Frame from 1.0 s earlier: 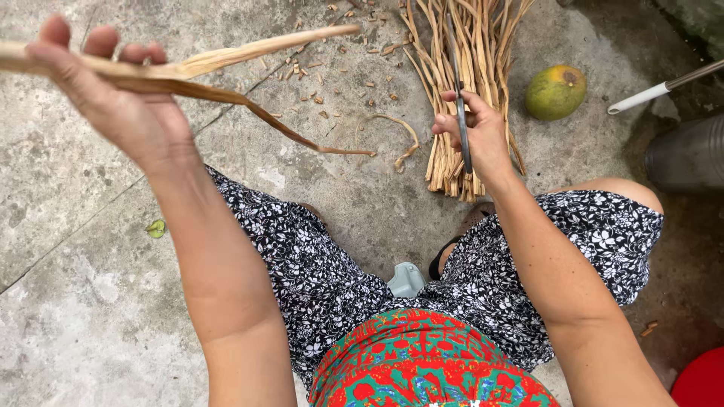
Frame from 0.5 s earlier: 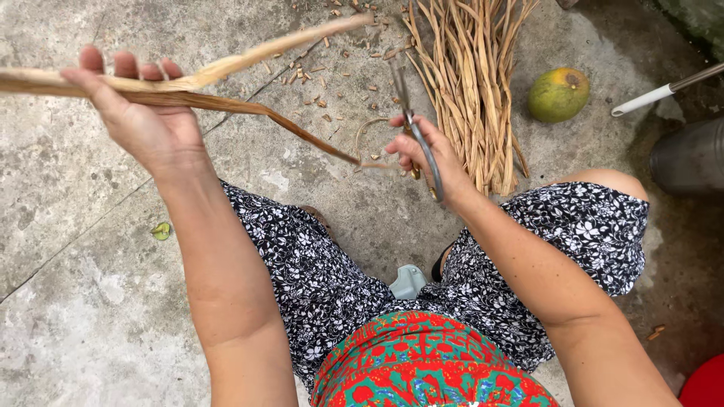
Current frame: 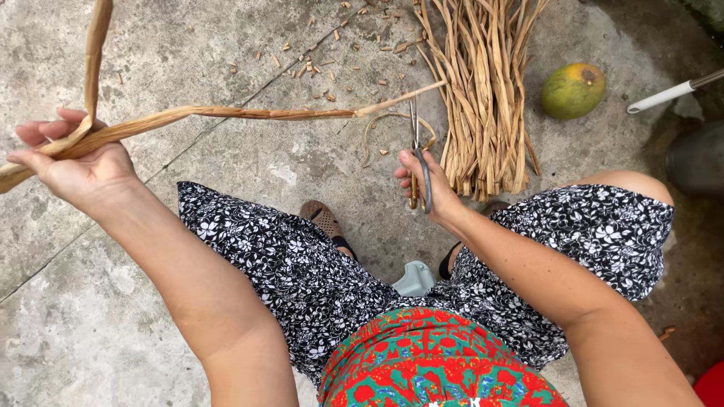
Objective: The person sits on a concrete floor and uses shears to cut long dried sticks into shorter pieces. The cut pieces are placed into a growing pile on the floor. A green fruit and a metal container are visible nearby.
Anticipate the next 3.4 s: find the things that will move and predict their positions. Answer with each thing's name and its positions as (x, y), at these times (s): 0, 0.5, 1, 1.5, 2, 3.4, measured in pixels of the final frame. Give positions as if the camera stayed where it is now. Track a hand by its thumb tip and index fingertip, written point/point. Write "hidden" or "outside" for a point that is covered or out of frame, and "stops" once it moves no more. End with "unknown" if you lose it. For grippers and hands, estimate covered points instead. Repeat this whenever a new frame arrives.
metal shears: (417, 156) (424, 140) (425, 126) (474, 101) (427, 118) (557, 92)
pair of long dried sticks: (122, 129) (107, 148) (100, 154) (278, 104) (306, 115) (549, 67)
left hand: outside/(5, 119) outside outside (361, 74)/(354, 72) (412, 130)/(400, 130) (448, 39)/outside
right hand: (403, 152)/(402, 156) (407, 131)/(408, 138) (407, 119)/(408, 128) (432, 101)/(460, 69) (434, 138)/(441, 115) (545, 91)/(556, 90)

